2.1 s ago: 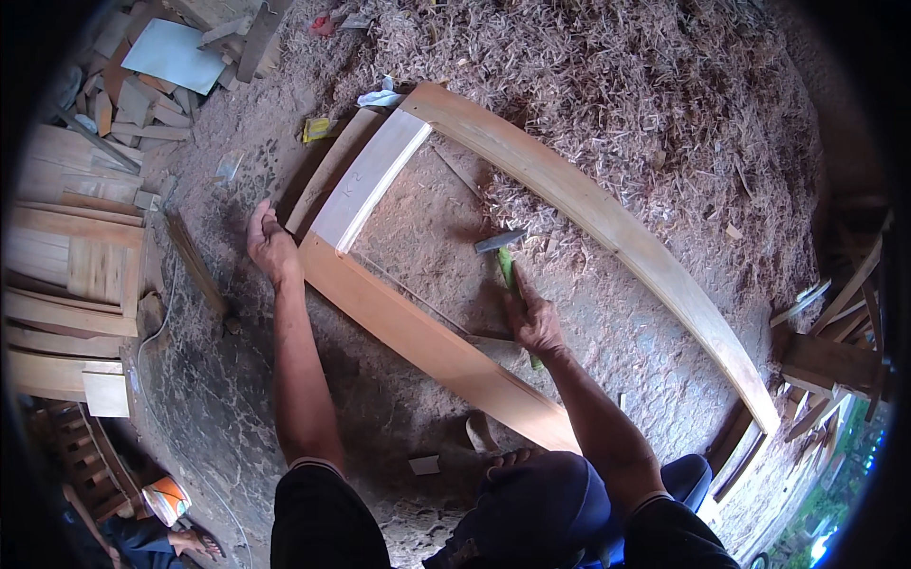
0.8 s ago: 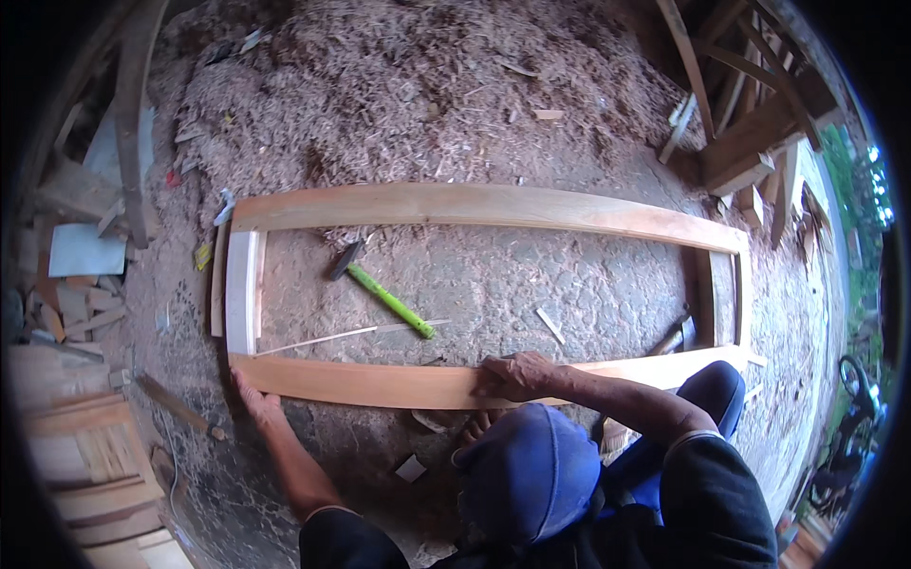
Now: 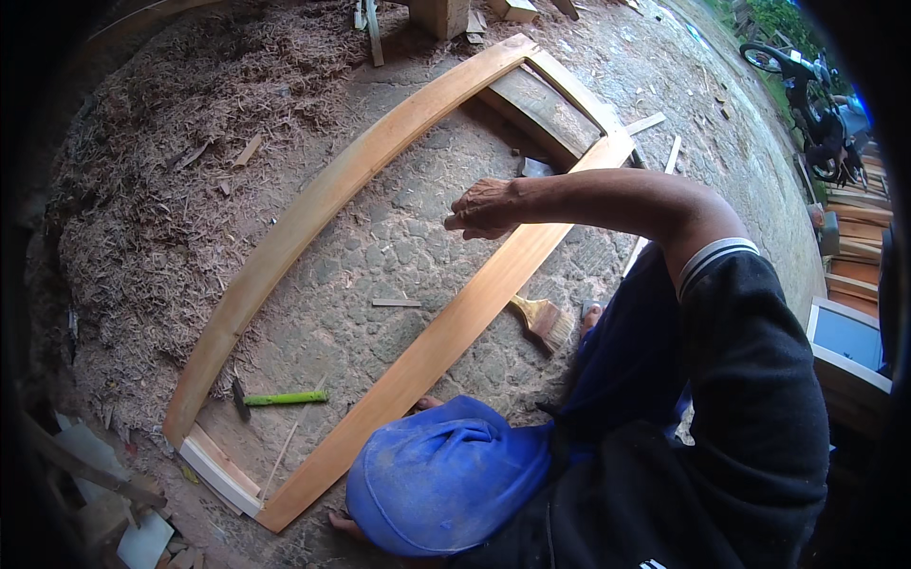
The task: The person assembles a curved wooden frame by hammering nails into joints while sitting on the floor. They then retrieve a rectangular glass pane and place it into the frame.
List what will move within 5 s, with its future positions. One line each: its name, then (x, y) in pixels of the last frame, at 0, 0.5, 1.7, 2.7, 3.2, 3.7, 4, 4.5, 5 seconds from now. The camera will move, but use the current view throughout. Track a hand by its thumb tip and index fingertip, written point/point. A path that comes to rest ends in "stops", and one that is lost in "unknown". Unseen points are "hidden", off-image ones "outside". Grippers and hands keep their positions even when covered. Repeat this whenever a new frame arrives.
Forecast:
long rectangular wooden frame: (313, 211) (355, 165) (334, 33) (228, 111) (179, 198) (234, 159) (296, 121) (334, 101) (376, 52)
hatchet with wooden handle: (535, 169) (535, 169) (535, 169) (535, 169) (535, 169) (535, 169) (535, 169) (536, 202) (541, 164)
left hand: (300, 488)/(289, 490) (223, 336)/(251, 327) (89, 408)/(91, 363) (123, 308)/(95, 319) (79, 425)/(86, 417) (99, 387)/(90, 387) (116, 404)/(99, 406) (128, 416)/(112, 412) (152, 342)/(124, 337)
right hand: (468, 241)/(461, 227) (538, 276)/(486, 248) (422, 168)/(387, 156) (524, 280)/(507, 273) (392, 301)/(373, 301) (506, 195)/(497, 189) (540, 270)/(521, 256) (510, 260)/(523, 242) (518, 154)/(513, 162)

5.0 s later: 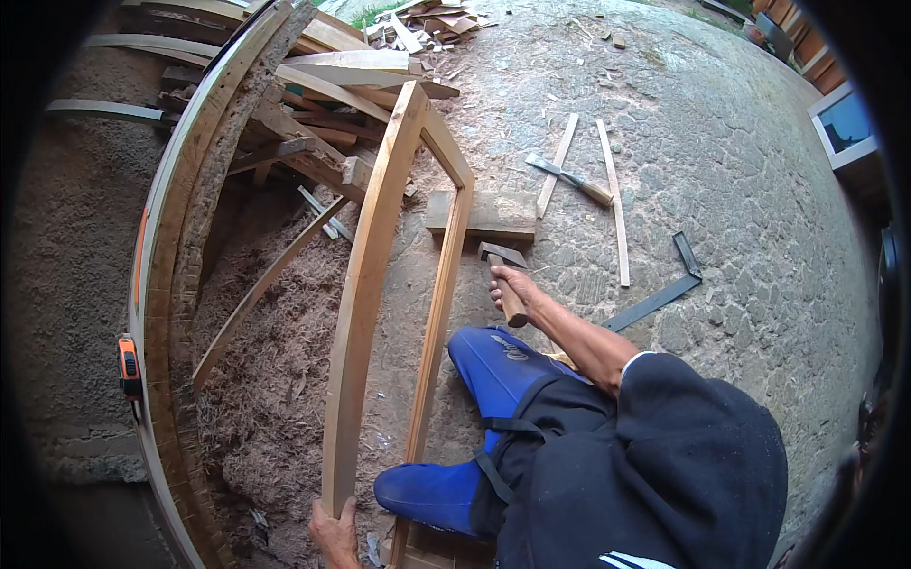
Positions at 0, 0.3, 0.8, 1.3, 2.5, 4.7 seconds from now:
long rectangular wooden frame: (363, 277) (364, 264) (341, 255) (328, 253) (333, 281) (329, 434)
hatchet with wooden handle: (504, 279) (470, 254) (448, 250) (483, 275) (546, 302) (546, 302)
left hand: (353, 499)/(332, 505) (358, 428)/(330, 441) (333, 419)/(310, 424) (322, 415)/(300, 416) (332, 417)/(300, 419) (214, 461)/(140, 435)
right hand: (492, 269)/(492, 276) (452, 248)/(457, 249) (426, 235)/(431, 242) (458, 273)/(465, 278) (446, 320)/(431, 293) (337, 342)/(337, 327)

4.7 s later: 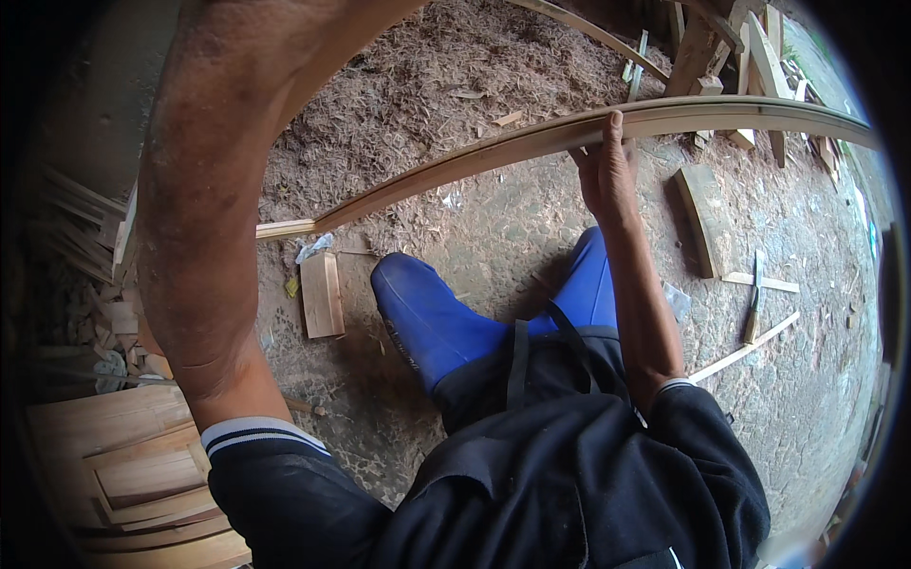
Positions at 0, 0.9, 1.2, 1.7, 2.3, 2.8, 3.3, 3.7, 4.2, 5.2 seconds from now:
long rectangular wooden frame: (555, 135) (598, 120) (595, 129) (625, 123) (685, 126) (685, 127) (681, 122) (673, 122) (671, 117) (663, 106)
hatchet with wooden handle: (682, 313) (682, 313) (682, 313) (682, 313) (662, 316) (750, 213) (760, 205) (753, 197) (747, 196) (757, 180)
right hand: (617, 117)/(607, 111) (528, 214)/(531, 215) (529, 215)/(529, 217) (554, 226)/(552, 226) (632, 311)/(642, 318) (723, 178)/(720, 181) (734, 165)/(730, 171) (725, 159)/(722, 166) (730, 165)/(727, 169) (724, 141)/(721, 149)

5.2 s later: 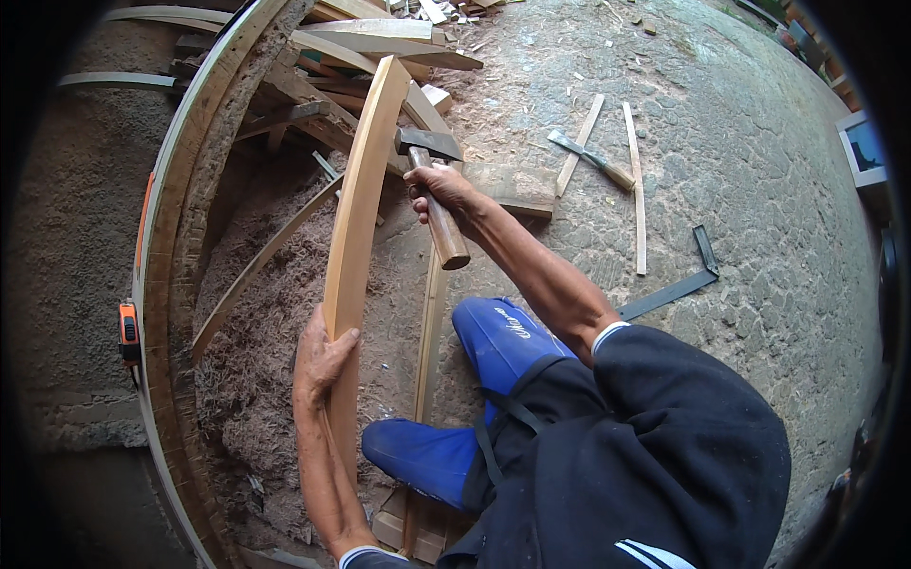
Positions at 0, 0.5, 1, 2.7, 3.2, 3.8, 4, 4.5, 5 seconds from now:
long rectangular wooden frame: (350, 242) (374, 240) (363, 251) (350, 485) (342, 509) (341, 505) (342, 500) (340, 505) (340, 497)
hatchet with wooden handle: (433, 189) (469, 208) (451, 198) outside outside outside outside outside outside
left hand: (357, 334)/(346, 311) (374, 338)/(361, 316) (367, 334)/(353, 314) outside outside stops
right hand: (405, 177)/(415, 181) (449, 189)/(455, 195) (443, 166)/(447, 172) (399, 568)/outside outside (405, 563)/(409, 563) outside outside (400, 568)/(402, 566)

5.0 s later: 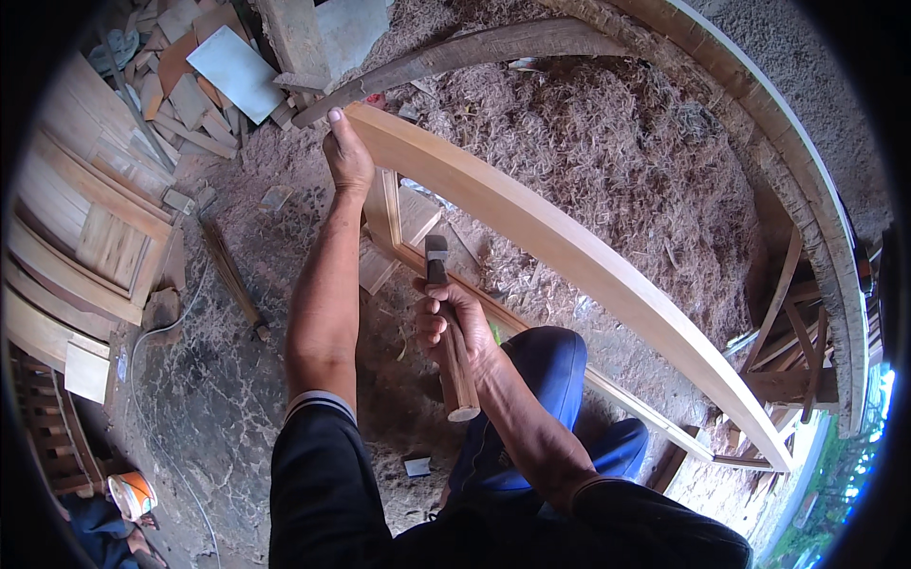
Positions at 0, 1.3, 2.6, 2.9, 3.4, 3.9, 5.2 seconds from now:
long rectangular wooden frame: (569, 245) (574, 241) (576, 241) (583, 249) (594, 275) (604, 270) (700, 357)
hatchet with wooden handle: (446, 316) (466, 295) (482, 307) (483, 301) (494, 358) (574, 355) (656, 460)
left hand: (330, 107)/(359, 113) (340, 102)/(367, 111) (339, 111)/(365, 113) (335, 115)/(363, 114) (322, 124)/(358, 135) (331, 116)/(353, 120) (594, 281)/(583, 222)
right hand: (426, 286)/(413, 277) (462, 268)/(434, 254) (478, 273)/(459, 263) (467, 272)/(443, 260) (480, 350)/(457, 323) (574, 319)/(563, 297) (664, 447)/(661, 446)

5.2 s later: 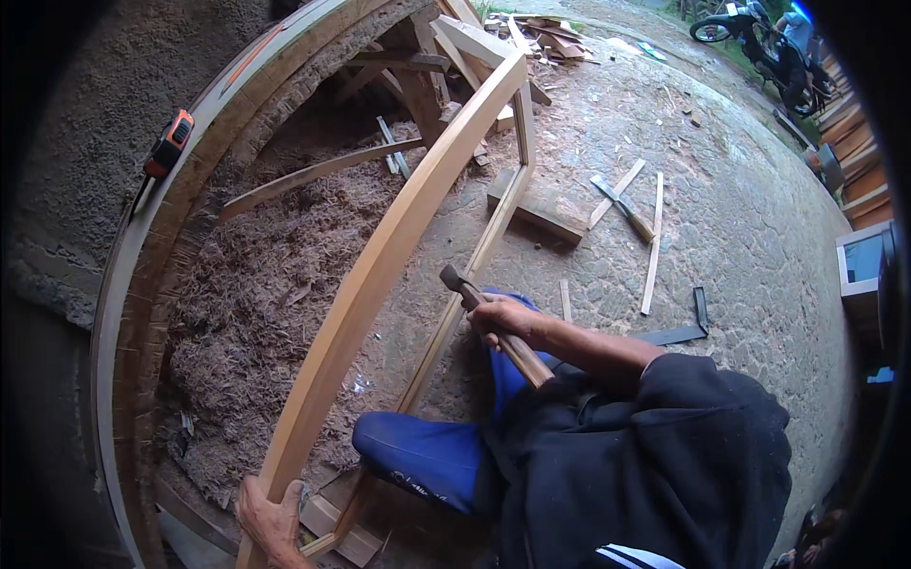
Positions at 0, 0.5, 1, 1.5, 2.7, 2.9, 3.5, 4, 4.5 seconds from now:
long rectangular wooden frame: (367, 284) (406, 234) (423, 198) (423, 198) (411, 200) (413, 199) (408, 196) stops
hatchet with wooden handle: (488, 319) (538, 265) (528, 185) (520, 192) (520, 183) (510, 189) (513, 170) (515, 166) (506, 185)
left hand: (296, 480)/(263, 485) (334, 455)/(293, 461) (354, 380)/(313, 390) (355, 381)/(314, 390) (346, 376)/(306, 386) (349, 378)/(308, 388) (343, 379)/(302, 390) stops
right hand: (468, 316)/(472, 312) (528, 242)/(528, 249) (522, 155)/(521, 164) (523, 161)/(522, 169) (509, 157)/(509, 165) (508, 158)/(506, 165) (501, 146)/(502, 155) (507, 142)/(506, 150) (493, 158)/(494, 166)

